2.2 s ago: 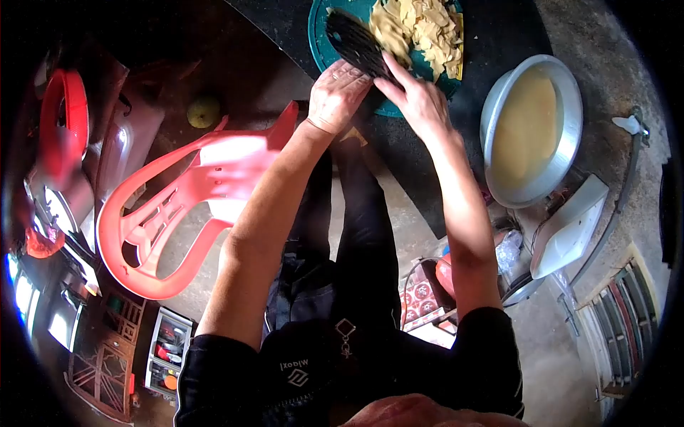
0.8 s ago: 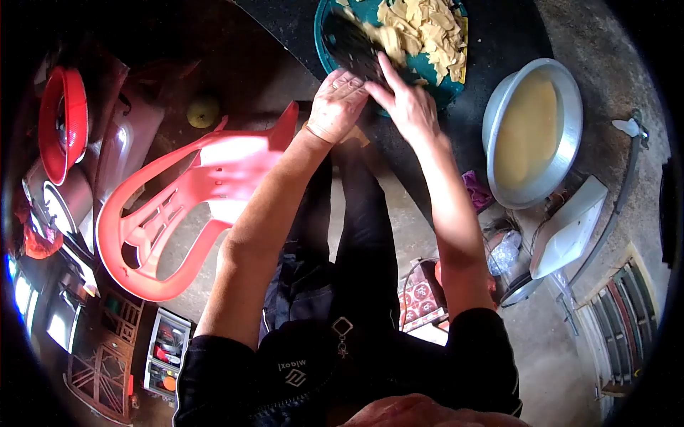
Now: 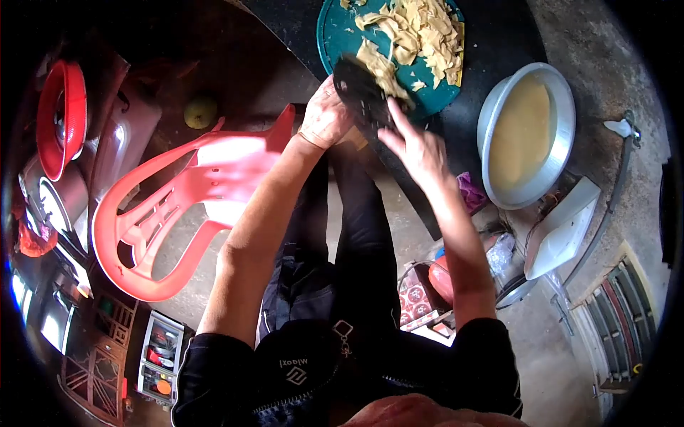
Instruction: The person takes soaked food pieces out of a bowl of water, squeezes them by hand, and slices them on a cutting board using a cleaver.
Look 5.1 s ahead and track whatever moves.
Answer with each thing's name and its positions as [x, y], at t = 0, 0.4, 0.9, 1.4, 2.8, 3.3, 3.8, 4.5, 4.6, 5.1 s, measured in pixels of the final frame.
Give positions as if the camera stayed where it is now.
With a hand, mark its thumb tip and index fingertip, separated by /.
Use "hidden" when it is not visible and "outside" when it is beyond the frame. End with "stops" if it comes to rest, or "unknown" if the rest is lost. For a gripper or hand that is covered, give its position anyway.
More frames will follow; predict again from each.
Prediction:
cleaver with ridged black blade: [367, 98] [362, 68] [361, 88] [402, 29] [385, 83] [374, 76] [375, 78] [370, 84] [378, 111] [372, 107]
left hand: [355, 106]/[367, 92] [355, 108]/[367, 90] [355, 107]/[364, 93] [360, 104]/[370, 86] [368, 103]/[374, 90] [370, 107]/[377, 91] [365, 110]/[372, 96] [354, 117]/[365, 106] stops
right hand: [381, 132]/[395, 95] [377, 107]/[388, 75] [375, 126]/[387, 90] [414, 60]/[414, 62] [392, 123]/[409, 89] [383, 115]/[398, 81] [382, 117]/[396, 83] [381, 124]/[395, 91] [385, 150]/[400, 114] [382, 147]/[395, 113]

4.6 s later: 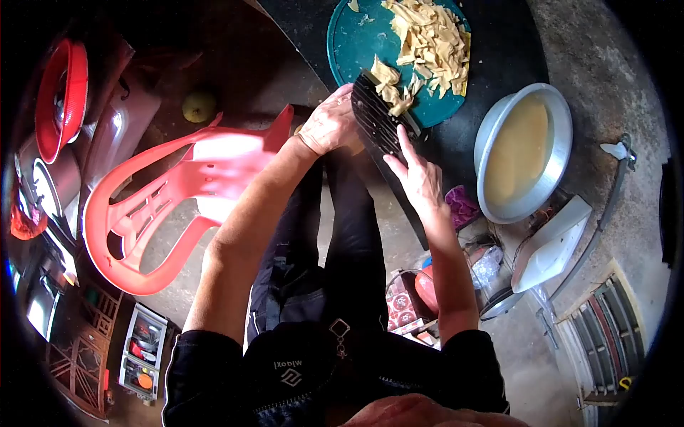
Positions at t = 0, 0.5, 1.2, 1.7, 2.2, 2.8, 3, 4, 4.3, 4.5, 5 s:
cleaver with ridged black blade: [381, 120] [375, 115] [386, 58] [393, 105] [393, 110] [386, 101] [370, 68] [369, 81] [365, 77] [373, 85] [375, 96]
left hand: [358, 122]/[370, 113] [353, 121]/[365, 113] [355, 117]/[371, 105] [369, 112]/[377, 103] [370, 106]/[380, 97] [368, 107]/[378, 99] [370, 106]/[377, 99] [369, 105]/[378, 94] stops
right hand: [384, 158]/[402, 124] [381, 155]/[397, 123] [404, 95]/[411, 69] [398, 146]/[416, 115] [398, 151]/[415, 119] [392, 141]/[406, 109] [384, 110]/[395, 82] [381, 123]/[394, 92] [374, 120]/[391, 90] [388, 125]/[399, 98] [391, 134]/[400, 107]

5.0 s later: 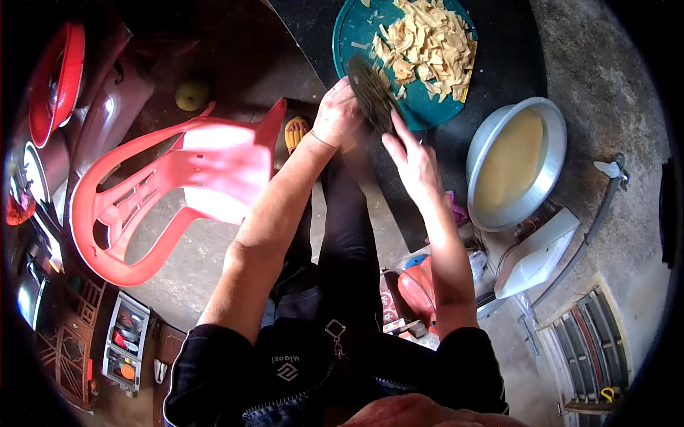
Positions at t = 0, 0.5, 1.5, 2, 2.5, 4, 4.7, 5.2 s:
cleaver with ridged black blade: [373, 97] [374, 112] [442, 95] [442, 130] [446, 117] hidden hidden [500, 89]
pile of sliced bamboo shoot strips: [430, 46] [430, 46] [445, 36] [444, 71] [439, 74] hidden hidden hidden
small bunch of bamboo shoot scraps: hidden hidden hidden hidden hidden [439, 6] [439, 6] [419, 4]
left hand: [365, 103]/[377, 92] [365, 104]/[375, 89] [407, 34]/[445, 41] [472, 74]/[475, 54] [458, 68]/[480, 47] unknown
right hand: [386, 138]/[397, 111] [386, 153]/[395, 125] [454, 126]/[434, 143] [442, 161]/[422, 167] [439, 144]/[416, 147] unknown

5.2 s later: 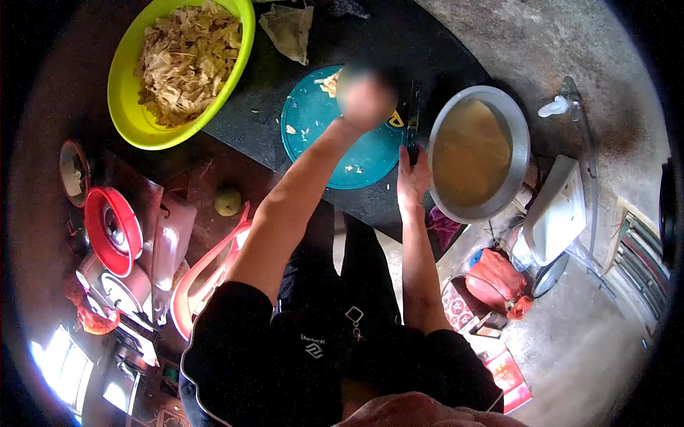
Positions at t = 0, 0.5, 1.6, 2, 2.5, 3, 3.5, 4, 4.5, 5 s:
cleaver with ridged black blade: [413, 120] [370, 106] [388, 164] [362, 124] [330, 119] [324, 137] [231, 76] [369, 169] [372, 147] [359, 135]
small bunch of bamboo shoot scraps: [331, 84] [347, 95] [322, 116] [316, 115] [313, 130] hidden hidden hidden hidden hidden
left hand: [386, 106]/[385, 89] [344, 97]/[351, 83] [340, 175]/[338, 126] [315, 133]/[302, 110] [311, 127]/[295, 113] [311, 125]/[295, 109] [175, 69]/[168, 50] [324, 180]/[326, 157] [307, 171]/[317, 161] [317, 174]/[323, 171]
right hand: [404, 147]/[413, 143] [373, 135]/[384, 124] [393, 190]/[392, 197] [366, 152]/[362, 159] [349, 129]/[354, 138] [329, 162]/[330, 171] [255, 131]/[262, 128] [388, 186]/[382, 198] [378, 177]/[384, 171] [434, 173]/[446, 157]

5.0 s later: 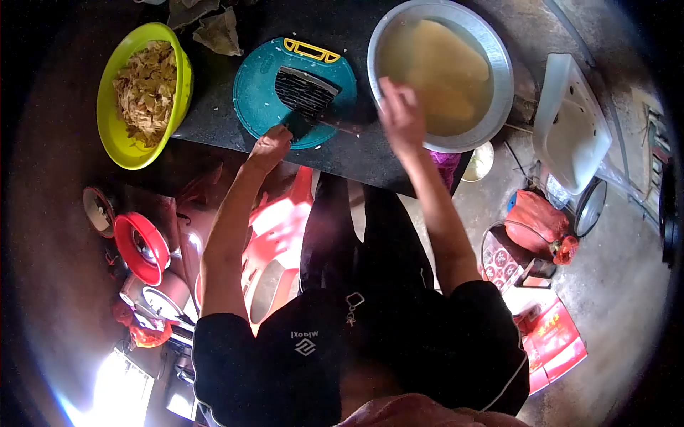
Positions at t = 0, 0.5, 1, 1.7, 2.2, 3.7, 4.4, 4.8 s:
broad ribbed bamboo shoot piece: [444, 101] [436, 92] [437, 78] [434, 89] [420, 82] [449, 91] [414, 75] [410, 79]
left hand: [283, 144]/[288, 139] [166, 88]/[160, 71] [445, 79]/[413, 61] [415, 64]/[415, 65] [407, 53]/[407, 55] [460, 82]/[448, 66] [412, 63]/[407, 64] [407, 62]/[401, 64]
right hand: [379, 103]/[385, 82] [439, 106]/[441, 87] [446, 98]/[447, 94] [452, 88]/[442, 94] [438, 85]/[440, 82] [442, 65]/[432, 50] [418, 95]/[418, 81] [420, 104]/[417, 71]

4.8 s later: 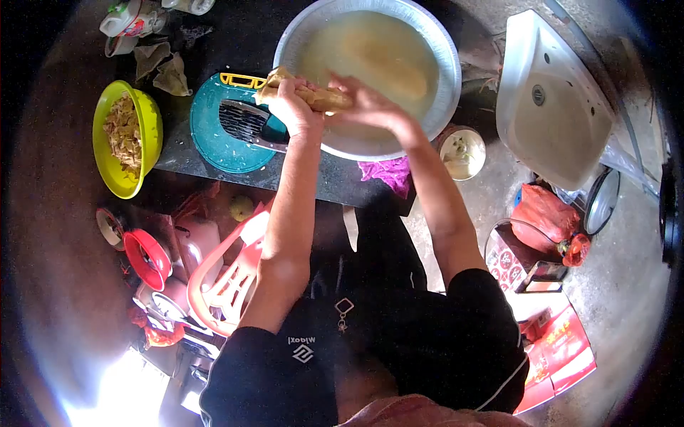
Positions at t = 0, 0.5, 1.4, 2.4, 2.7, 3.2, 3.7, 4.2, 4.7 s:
broad ribbed bamboo shoot piece: [306, 94] [297, 92] [230, 71] stops
long tapered bamboo shoot piece: [387, 62] [355, 52] [300, 76] [309, 80] [274, 77] [212, 100] [193, 121] [152, 185] [107, 313]
left hand: [293, 79]/[290, 82] [278, 77]/[277, 76] [341, 56]/[299, 50] [287, 49]/[301, 64] [288, 65]/[285, 63] [252, 98]/[248, 89] [243, 107]/[234, 97] [217, 125]/[207, 115] [178, 169]/[170, 157]
right hand: [333, 114]/[328, 79] [366, 76]/[366, 47] [336, 90]/[332, 74] [343, 103]/[352, 97] [361, 90]/[367, 62] [358, 58]/[365, 35] [324, 59]/[320, 49] [381, 40]/[378, 56] [382, 81]/[388, 80]

